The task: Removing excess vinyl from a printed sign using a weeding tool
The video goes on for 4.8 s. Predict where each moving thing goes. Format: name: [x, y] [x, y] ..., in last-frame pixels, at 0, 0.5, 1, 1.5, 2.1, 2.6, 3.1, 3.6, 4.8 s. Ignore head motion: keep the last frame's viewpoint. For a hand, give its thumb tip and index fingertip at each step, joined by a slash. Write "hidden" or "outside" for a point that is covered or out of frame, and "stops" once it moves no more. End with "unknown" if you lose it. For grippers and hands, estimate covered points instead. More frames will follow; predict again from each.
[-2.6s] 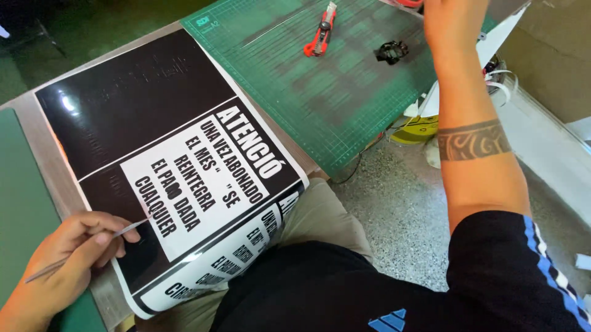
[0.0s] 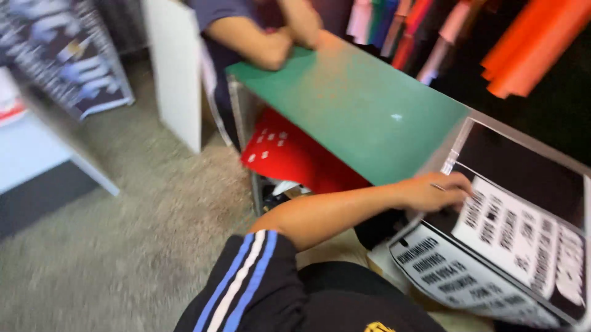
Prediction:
metal hook weeding tool: [445, 189] [447, 188] [453, 195] [453, 178] [485, 156] [478, 156] [469, 149] [454, 136] [463, 152]
black and white vinyl sign sheet: [508, 217] [508, 217] [508, 217] [525, 224] [525, 227] [523, 223] [514, 218] [512, 213] [502, 220]
left hand: [465, 196]/[470, 199] [466, 193]/[464, 201] [474, 202]/[475, 207] [470, 176]/[471, 183] [500, 163]/[499, 168] [490, 165]/[495, 168] [484, 155]/[484, 157] [467, 145]/[467, 148] [473, 161]/[475, 162]

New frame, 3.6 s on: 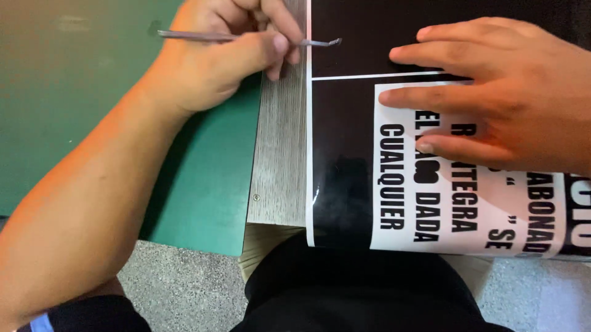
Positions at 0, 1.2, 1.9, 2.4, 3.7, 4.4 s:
metal hook weeding tool: [249, 39] [292, 68] [281, 122] [295, 140] [279, 130] [244, 97]
left hand: [289, 41]/[296, 42] [325, 70]/[329, 74] [315, 109]/[321, 109] [321, 115]/[332, 122] [314, 113]/[316, 120] [275, 96]/[279, 95]
right hand: [426, 146]/[387, 99] [425, 142]/[400, 89] [410, 182]/[375, 95] [401, 177]/[379, 117] [406, 180]/[378, 120] [408, 175]/[378, 118]

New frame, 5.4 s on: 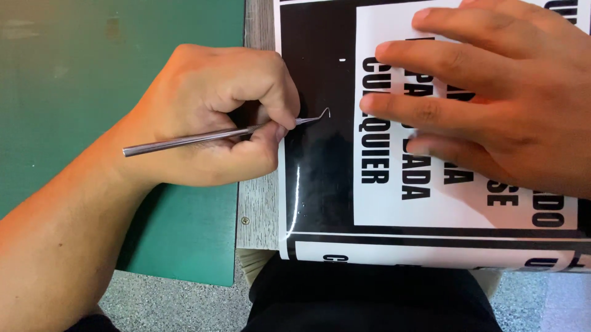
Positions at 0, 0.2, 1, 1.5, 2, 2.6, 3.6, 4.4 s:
metal hook weeding tool: [227, 134] [226, 128] [248, 186] [247, 194] [248, 194] [203, 194] [177, 172] [255, 259]
black and white vinyl sign sheet: [434, 106] [435, 103] [435, 103] [435, 103] [435, 103] [435, 103] [452, 114] [426, 128]
left hand: [261, 127]/[278, 126] [265, 121]/[278, 122] [277, 168]/[290, 175] [279, 167]/[289, 176] [275, 168]/[284, 176] [241, 176]/[255, 186] [229, 164]/[233, 165] [274, 232]/[282, 239]
right hand: [413, 150]/[371, 104] [410, 204]/[368, 134] [383, 235]/[355, 170] [386, 233]/[351, 163] [384, 231]/[352, 164] [386, 231]/[354, 165] [370, 233]/[321, 158] [374, 207]/[341, 178]

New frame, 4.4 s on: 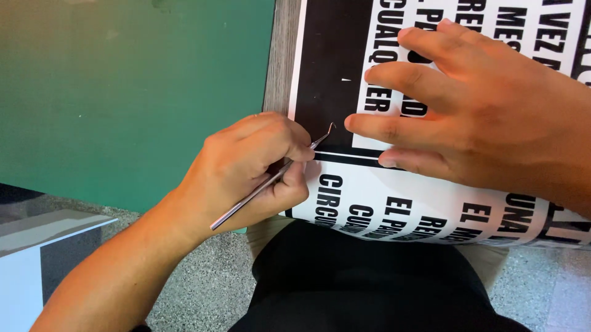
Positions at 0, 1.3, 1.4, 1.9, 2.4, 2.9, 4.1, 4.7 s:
metal hook weeding tool: [272, 180] [272, 178] [274, 179] [268, 170] [264, 170] [263, 166] outside outside
black and white vinyl sign sheet: [441, 88] [441, 94] [441, 94] [441, 94] [441, 94] [441, 94] [480, 35] [475, 27]
left hand: [292, 160]/[300, 163] [291, 161]/[300, 161] [292, 162]/[301, 162] [284, 155]/[294, 154] [283, 155]/[297, 152] [275, 152]/[286, 148] outside outside
right hand: [383, 158]/[358, 123] [385, 159]/[362, 122] [386, 159]/[362, 123] [385, 161]/[357, 120] [387, 163]/[358, 123] [379, 155]/[337, 111] [376, 60]/outside [413, 51]/outside

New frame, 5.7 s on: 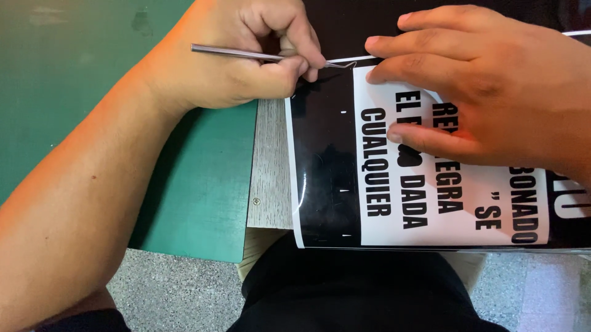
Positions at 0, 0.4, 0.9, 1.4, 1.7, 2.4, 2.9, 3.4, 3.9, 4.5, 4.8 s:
metal hook weeding tool: [273, 57] [260, 51] [221, 52] [244, 116] [268, 145] [235, 136] [264, 119] [265, 118] [265, 120] [251, 119] [211, 95]
black excess vinyl strip: [329, 157] [329, 157] [329, 157] [330, 158] [334, 161] [336, 160] [340, 163] [340, 160] [339, 160] [339, 156] [338, 169]
left hand: [295, 64]/[308, 71] [280, 60]/[302, 65] [247, 69]/[267, 69] [264, 99]/[272, 103] [279, 128]/[289, 128] [257, 125]/[275, 130] [278, 109]/[298, 122] [289, 103]/[304, 117] [286, 96]/[304, 117] [268, 110]/[282, 126] [239, 115]/[249, 124]
right hand: [395, 137]/[375, 76] [395, 134]/[377, 75] [395, 134]/[377, 71] [398, 134]/[377, 71] [397, 134]/[384, 65] [348, 84]/[324, 71] [337, 76]/[331, 75] [342, 73]/[336, 79] [339, 72]/[332, 76] [341, 85]/[334, 75] [348, 98]/[309, 78]

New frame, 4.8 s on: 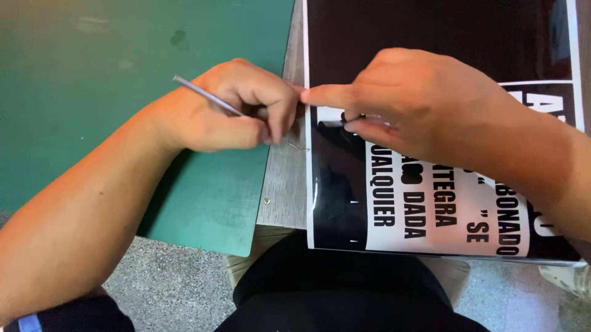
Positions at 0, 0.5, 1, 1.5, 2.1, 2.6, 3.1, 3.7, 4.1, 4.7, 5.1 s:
metal hook weeding tool: [240, 114] [245, 98] [286, 164] [289, 163] [291, 162] [290, 164] [292, 163] [293, 161] [285, 146] [285, 149] [287, 153]
left hand: [262, 133]/[271, 142] [268, 115]/[283, 119] [306, 143]/[285, 162] [304, 143]/[281, 163] [310, 147]/[286, 163] [305, 143]/[282, 162] [312, 141]/[283, 163] [314, 141]/[286, 162] [307, 129]/[317, 146] [303, 124]/[312, 148] [305, 126]/[305, 150]
right hand: [356, 125]/[324, 105] [367, 142]/[351, 121] [365, 127]/[347, 92] [363, 112]/[352, 97] [363, 108]/[354, 94] [359, 106]/[353, 88] [360, 102]/[352, 86] [364, 100]/[358, 91] [367, 106]/[352, 90] [359, 108]/[350, 98] [353, 112]/[356, 112]

